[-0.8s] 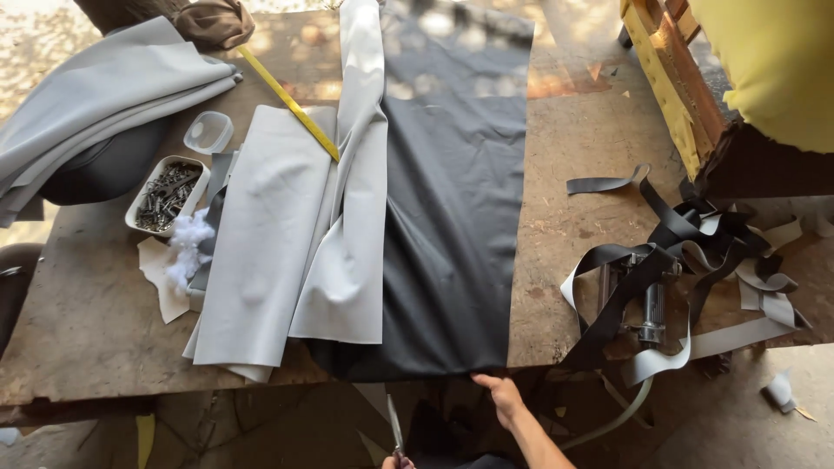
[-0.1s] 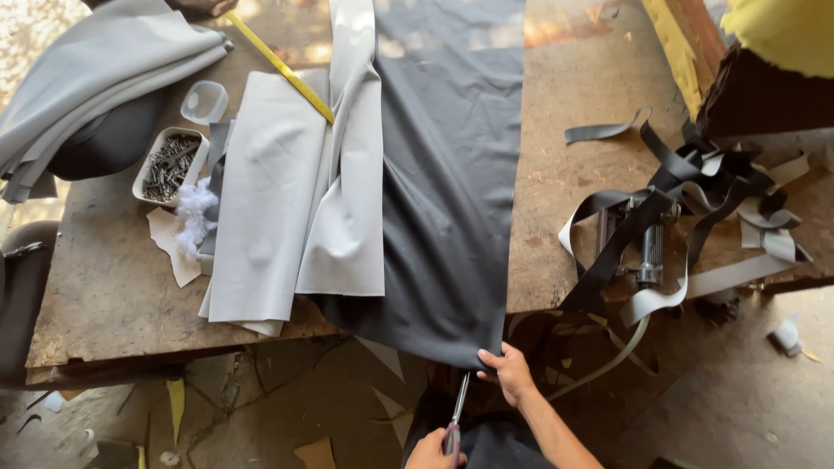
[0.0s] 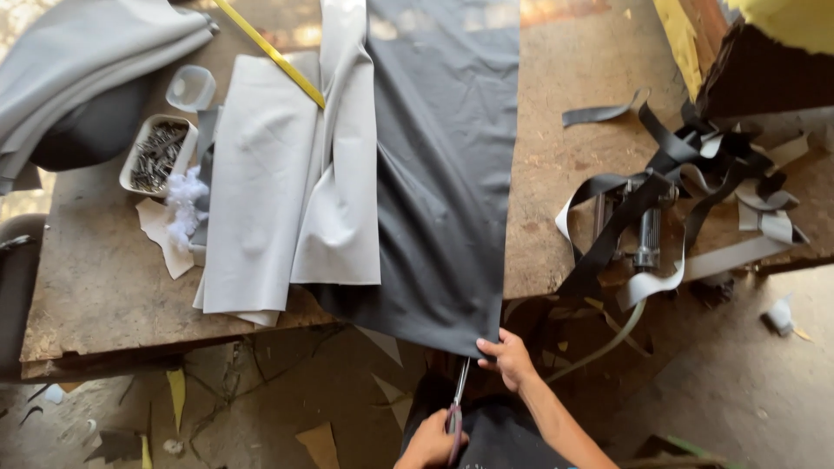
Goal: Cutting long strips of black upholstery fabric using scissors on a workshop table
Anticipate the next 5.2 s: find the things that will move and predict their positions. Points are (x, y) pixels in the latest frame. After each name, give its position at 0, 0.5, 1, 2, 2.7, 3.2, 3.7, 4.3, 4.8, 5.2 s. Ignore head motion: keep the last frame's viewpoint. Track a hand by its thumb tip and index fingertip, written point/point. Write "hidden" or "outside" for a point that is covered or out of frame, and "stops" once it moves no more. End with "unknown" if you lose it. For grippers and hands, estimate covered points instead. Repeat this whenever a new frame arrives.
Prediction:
scissors with purple-gray handles: (457, 406) (459, 409) (469, 388) (473, 376) (477, 348) (481, 328) (484, 305) (483, 301) (481, 293) (489, 280)
black upholstery fabric sheet: (440, 156) (446, 184) (443, 198) (441, 198) (440, 187) (440, 180) (438, 170) (443, 145) (450, 135) (443, 160)
left hand: (465, 438)/(459, 428) (465, 439)/(461, 432) (482, 421)/(474, 411) (482, 411)/(478, 403) (492, 382)/(484, 384) (497, 358)/(484, 365) (499, 331)/(487, 340) (495, 323)/(497, 331) (490, 321)/(495, 329) (505, 311)/(501, 312)
right hand: (477, 341)/(479, 336) (481, 343)/(483, 337) (480, 351)/(486, 343) (478, 355)/(484, 347) (479, 361)/(485, 354) (483, 366)/(489, 361) (487, 367)/(494, 364) (506, 273)/(519, 265) (495, 260)/(503, 264) (497, 262)/(499, 267)

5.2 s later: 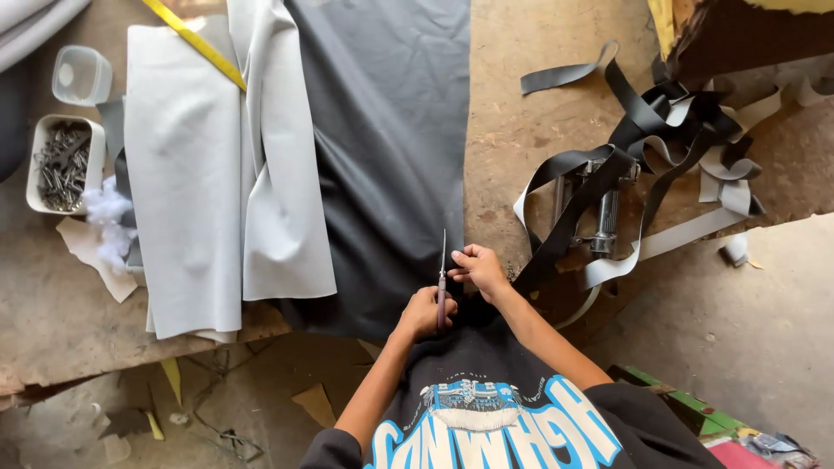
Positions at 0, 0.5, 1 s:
scissors with purple-gray handles: (442, 280) (444, 267) (443, 248)
black upholstery fabric sheet: (388, 146) (384, 143) (379, 131)
left hand: (458, 313)/(456, 311) (461, 295)/(460, 301) (451, 269)/(451, 276)

